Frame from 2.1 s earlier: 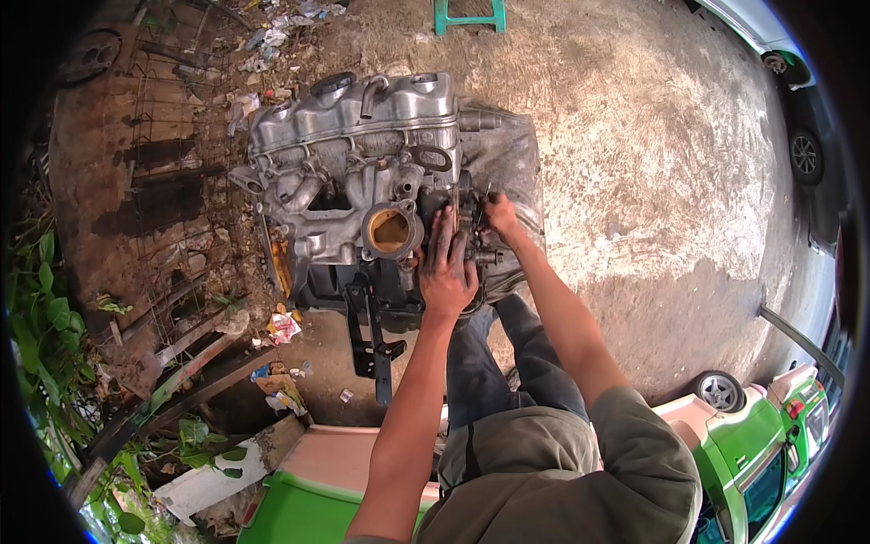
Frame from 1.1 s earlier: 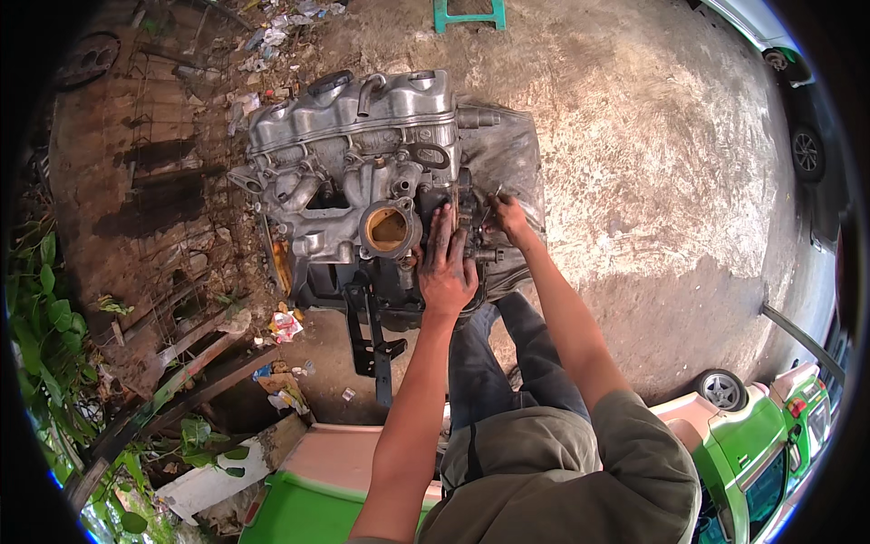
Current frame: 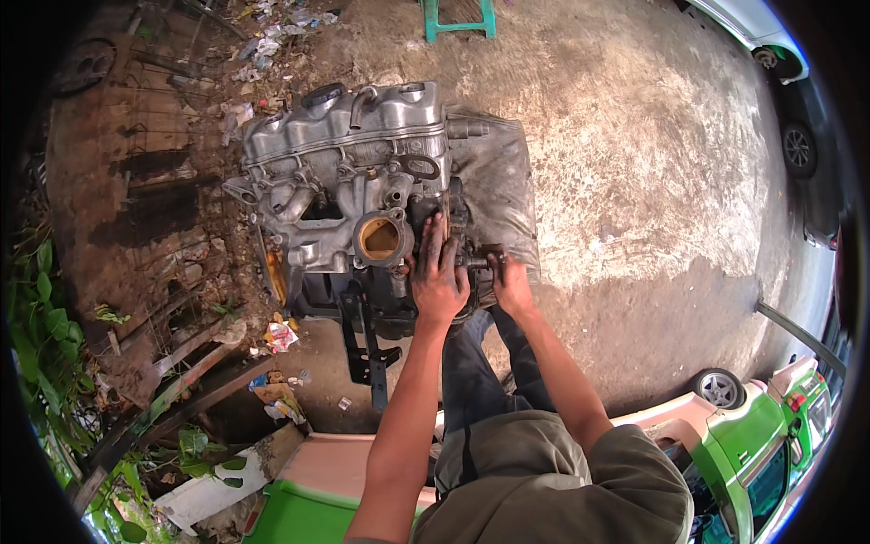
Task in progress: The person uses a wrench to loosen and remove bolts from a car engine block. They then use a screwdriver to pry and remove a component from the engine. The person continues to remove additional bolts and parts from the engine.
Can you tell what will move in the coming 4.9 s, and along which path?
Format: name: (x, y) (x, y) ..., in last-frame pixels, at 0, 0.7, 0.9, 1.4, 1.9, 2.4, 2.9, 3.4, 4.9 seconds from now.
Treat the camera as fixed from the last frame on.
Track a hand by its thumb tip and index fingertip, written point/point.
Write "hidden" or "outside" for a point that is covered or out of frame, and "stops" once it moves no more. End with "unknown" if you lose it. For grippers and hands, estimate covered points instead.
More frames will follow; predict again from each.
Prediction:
small metal wrench: (491, 252) (478, 214) (477, 215) (476, 214) (482, 248) (488, 219) (476, 209) (499, 245) (474, 244)
right hand: (490, 257)/(494, 243) (474, 203)/(471, 213) (473, 203)/(470, 211) (473, 213)/(473, 211) (482, 260)/(483, 250) (490, 205)/(485, 217) (469, 207)/(475, 204) (505, 250)/(506, 246) (476, 254)/(477, 243)

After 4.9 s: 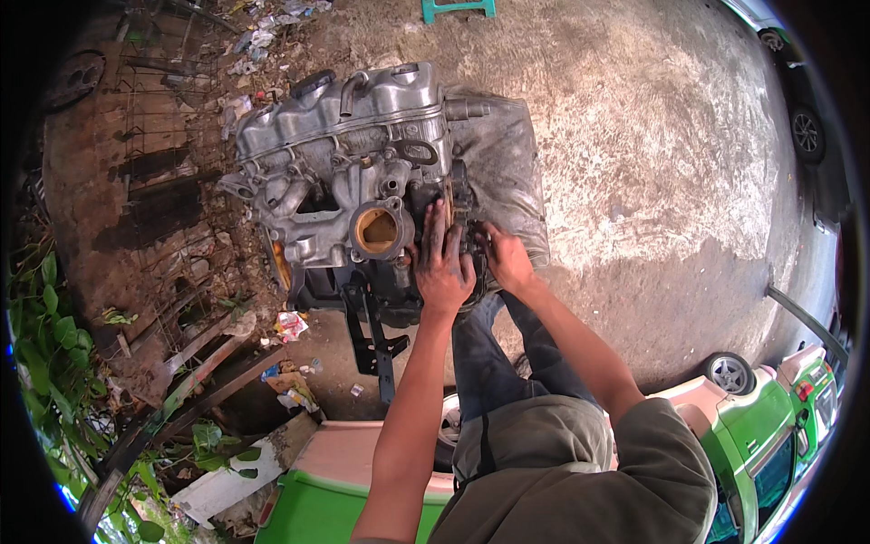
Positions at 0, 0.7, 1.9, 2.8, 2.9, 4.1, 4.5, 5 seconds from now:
small metal wrench: (480, 228) (482, 197) (517, 227) (482, 197) (483, 197) (482, 192) (484, 196) (522, 219)
right hand: (483, 238)/(483, 227) (477, 181)/(478, 197) (517, 227)/(516, 223) (478, 192)/(480, 191) (478, 195)/(482, 192) (474, 184)/(478, 192) (479, 195)/(482, 196) (524, 215)/(520, 220)

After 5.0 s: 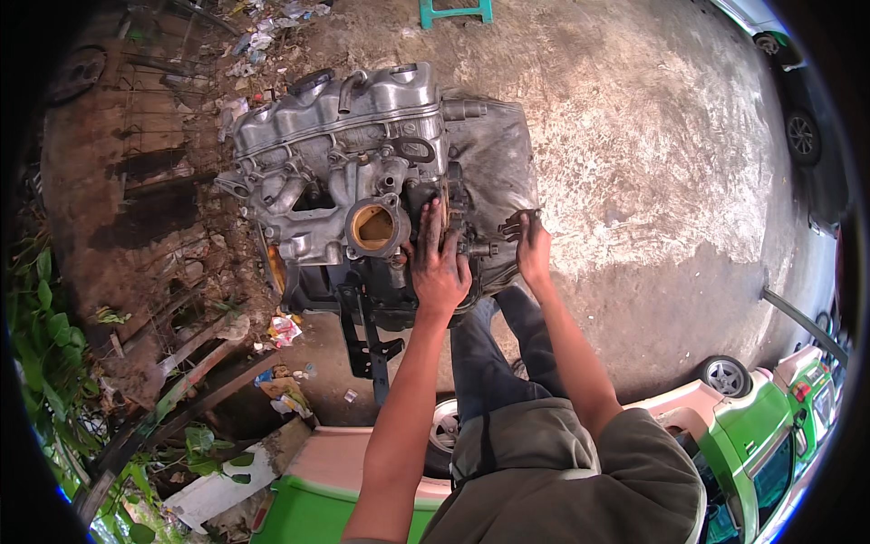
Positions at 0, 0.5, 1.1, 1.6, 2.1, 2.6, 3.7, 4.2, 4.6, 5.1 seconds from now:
small metal wrench: (518, 222) (479, 200) (480, 201) (476, 197) (476, 195) (515, 218) (481, 193) (512, 227) (488, 199) (481, 194)
right hand: (520, 217)/(516, 223) (474, 187)/(475, 201) (476, 192)/(476, 196) (471, 186)/(475, 193) (473, 189)/(475, 199) (517, 218)/(514, 212) (475, 187)/(477, 192) (511, 228)/(511, 223) (488, 186)/(481, 201) (476, 185)/(478, 190)

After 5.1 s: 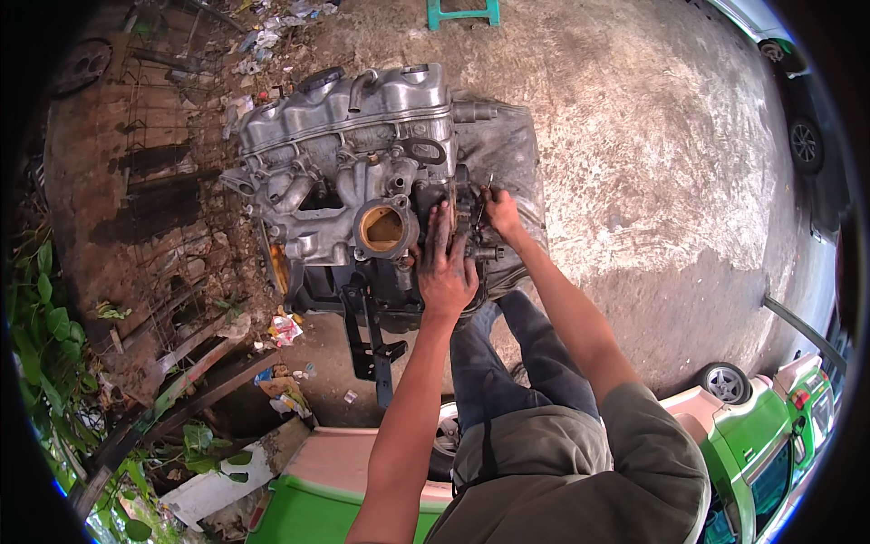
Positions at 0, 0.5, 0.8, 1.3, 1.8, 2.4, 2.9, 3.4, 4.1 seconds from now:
small metal wrench: (487, 197) (487, 238) (517, 221) (490, 197) (485, 198) (514, 220) (497, 207) (484, 203) (487, 220)
right hand: (482, 188)/(484, 193) (492, 249)/(493, 241) (518, 218)/(513, 223) (487, 183)/(490, 192) (479, 190)/(485, 194) (513, 217)/(512, 222) (500, 210)/(494, 199) (480, 201)/(473, 200) (484, 224)/(485, 215)

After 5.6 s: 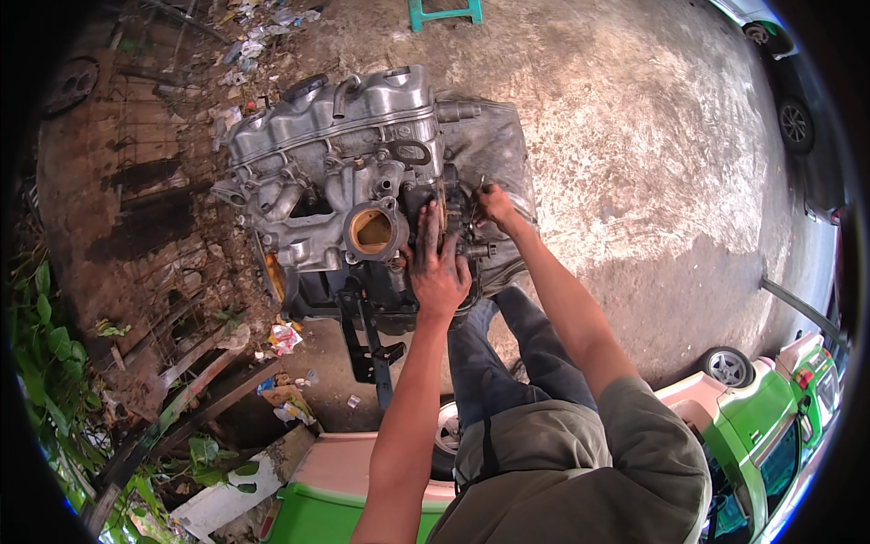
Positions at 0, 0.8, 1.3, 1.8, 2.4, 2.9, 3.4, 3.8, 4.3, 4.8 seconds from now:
small metal wrench: (477, 199) (520, 233) (484, 199) (478, 210) (501, 206) (481, 201) (477, 214) (509, 216) (482, 196) (474, 193)
right hand: (472, 190)/(475, 198) (522, 229)/(519, 230) (477, 187)/(476, 198) (478, 211)/(479, 207) (500, 196)/(500, 205) (477, 186)/(477, 199) (474, 216)/(476, 206) (510, 213)/(507, 217) (476, 186)/(477, 194) (468, 188)/(481, 191)

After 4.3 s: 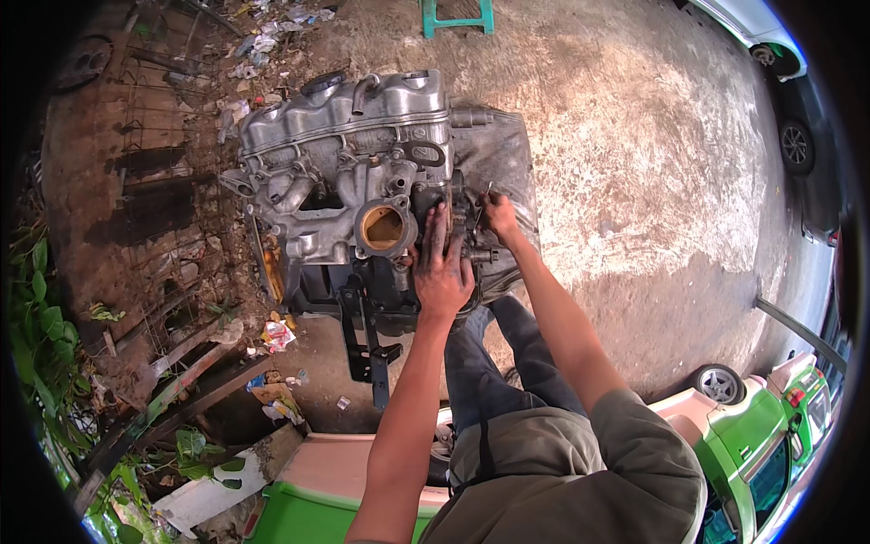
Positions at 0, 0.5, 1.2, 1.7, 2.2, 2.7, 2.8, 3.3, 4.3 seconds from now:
small metal wrench: (485, 204) (477, 200) (481, 246) (494, 211) (479, 204) (477, 245) (485, 247) (491, 208) (511, 235)
right hand: (480, 194)/(480, 201) (472, 195)/(484, 198) (485, 251)/(488, 238) (495, 198)/(493, 212) (475, 194)/(474, 203) (479, 249)/(482, 236) (491, 249)/(493, 239) (488, 199)/(489, 207) (512, 236)/(514, 238)

